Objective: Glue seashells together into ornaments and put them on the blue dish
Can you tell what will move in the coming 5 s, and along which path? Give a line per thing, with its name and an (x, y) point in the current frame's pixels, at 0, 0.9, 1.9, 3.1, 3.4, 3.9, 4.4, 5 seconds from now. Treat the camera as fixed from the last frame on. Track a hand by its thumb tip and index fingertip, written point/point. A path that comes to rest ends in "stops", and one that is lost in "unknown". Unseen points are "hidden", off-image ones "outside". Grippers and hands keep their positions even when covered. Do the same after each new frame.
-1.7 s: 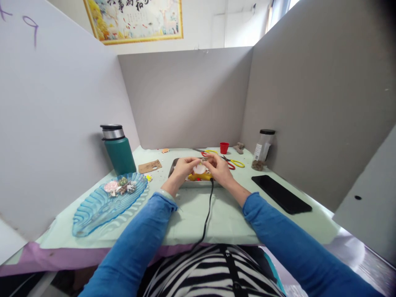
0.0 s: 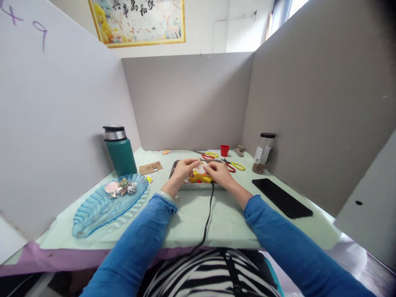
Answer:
yellow hot glue gun: (200, 178) (199, 176) (213, 155) (208, 159) stops
red-and-white striped seashell ornament: (200, 167) (196, 162) (192, 164) stops
left hand: (201, 162)/(200, 163) (198, 160)/(194, 164) (193, 163)/(191, 162) (191, 161)/(191, 162) (192, 161)/(192, 163) (195, 162)/(193, 164) (193, 160)/(191, 163) (192, 159)/(190, 161)
right hand: (205, 166)/(207, 172) (199, 175)/(202, 173) (207, 162)/(205, 162) (202, 168)/(201, 167) stops

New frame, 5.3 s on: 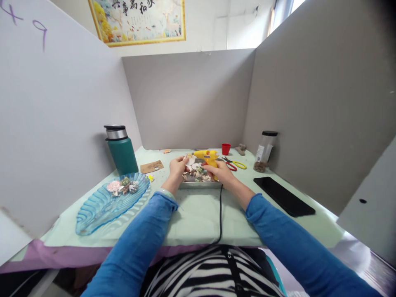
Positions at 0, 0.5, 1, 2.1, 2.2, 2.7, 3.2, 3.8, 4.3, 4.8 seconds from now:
yellow hot glue gun: (208, 156) (209, 156) (208, 157) (207, 156) (207, 157) (208, 156) (208, 156) (201, 171) (196, 178) (196, 178)
red-and-white striped seashell ornament: (191, 161) (192, 162) (193, 163) (192, 162) (192, 161) (190, 159) (192, 162) (183, 153) (200, 160) (202, 166)
left hand: (191, 157)/(189, 158) (191, 158)/(191, 160) (194, 158)/(192, 161) (193, 156)/(192, 158) (192, 156)/(191, 158) (190, 157)/(190, 158) (193, 158)/(192, 159) (183, 153)/(184, 154) (199, 158)/(200, 159) (201, 158)/(200, 161)
right hand: (204, 166)/(203, 167) (204, 166)/(203, 166) (203, 167)/(202, 167) (203, 167)/(203, 169) (203, 166)/(203, 169) (203, 165)/(204, 168) (203, 165)/(204, 168) (197, 175)/(197, 171) (206, 159)/(205, 156) (207, 160)/(206, 161)

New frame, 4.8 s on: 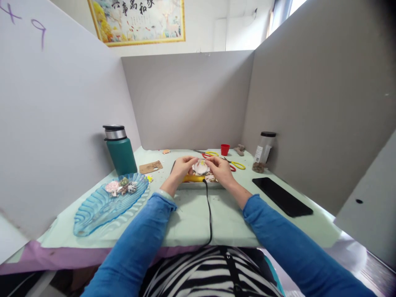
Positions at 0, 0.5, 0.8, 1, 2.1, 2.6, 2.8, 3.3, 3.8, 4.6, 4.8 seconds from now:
left hand: (200, 158)/(200, 161) (202, 160)/(201, 161) (202, 161)/(201, 162) (203, 161)/(201, 162) (202, 160)/(201, 163) (203, 161)/(202, 164) (204, 162)/(205, 161) (205, 163)/(205, 160) (203, 164)/(203, 163) (205, 165)/(204, 159) (203, 161)/(202, 160)

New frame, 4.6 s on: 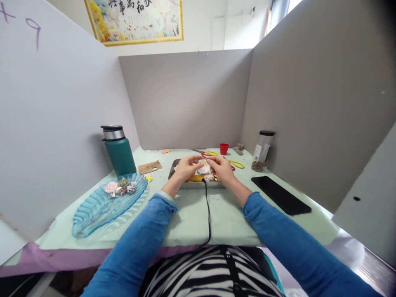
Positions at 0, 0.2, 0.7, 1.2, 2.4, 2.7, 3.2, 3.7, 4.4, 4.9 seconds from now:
left hand: (205, 164)/(203, 158) (202, 160)/(201, 160) (200, 158)/(200, 156) (201, 157)/(201, 159) (203, 162)/(202, 161) (205, 163)/(202, 164) (205, 162)/(200, 164) (204, 162)/(202, 161) (202, 161)/(202, 163) (198, 158)/(199, 157)
right hand: (207, 160)/(205, 159) (207, 159)/(206, 159) (202, 164)/(204, 168) (206, 161)/(202, 158) (207, 160)/(206, 161) (208, 159)/(207, 161) (207, 160)/(205, 162) (206, 161)/(205, 164) (203, 163)/(204, 164) (202, 163)/(205, 167)

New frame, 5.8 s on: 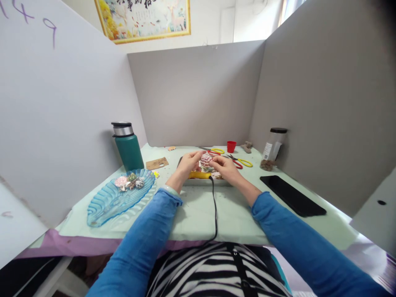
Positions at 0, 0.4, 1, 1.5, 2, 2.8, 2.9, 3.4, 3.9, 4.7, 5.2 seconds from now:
yellow hot glue gun: (200, 175) (200, 175) (200, 175) (200, 175) (200, 175) (200, 175) (200, 175) (198, 174) (206, 162) (218, 156) (216, 160)
red-and-white striped seashell ornament: (206, 159) (208, 158) (208, 158) (207, 158) (185, 151) (140, 173) stops
left hand: (206, 152)/(208, 155) (205, 152)/(204, 158) (204, 155)/(204, 157) (203, 154)/(202, 155) (184, 146)/(184, 146) (135, 168)/(135, 166) (134, 165)/(135, 163) (187, 153)/(185, 161) (183, 157)/(183, 159) (190, 170)/(193, 171) (191, 175)/(191, 172)
right hand: (209, 162)/(211, 166) (211, 160)/(213, 164) (210, 161)/(213, 165) (211, 161)/(213, 164) (212, 160)/(211, 161) (212, 163)/(210, 164) (211, 163)/(210, 165) (202, 176)/(205, 176) (211, 163)/(213, 168) (213, 160)/(218, 164) (213, 164)/(218, 166)

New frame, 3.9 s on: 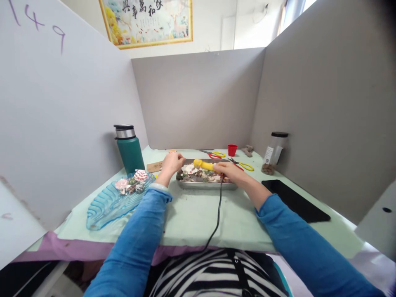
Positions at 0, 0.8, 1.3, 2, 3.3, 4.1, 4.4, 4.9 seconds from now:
yellow hot glue gun: (207, 166) (219, 160) (218, 164) (218, 163) (219, 165) (216, 171) (210, 175) (210, 175)
left hand: (184, 160)/(184, 162) (190, 173)/(194, 174) (192, 178)/(192, 175) (193, 173)/(194, 173) (198, 168)/(197, 168) (197, 169)/(199, 169) (201, 165)/(201, 163) (196, 174)/(196, 174)
right hand: (212, 166)/(214, 172) (214, 164)/(219, 168) (214, 168)/(219, 169) (215, 168)/(220, 169) (215, 169)/(221, 169) (216, 172)/(223, 171) (204, 165)/(206, 165) (203, 171)/(204, 172)

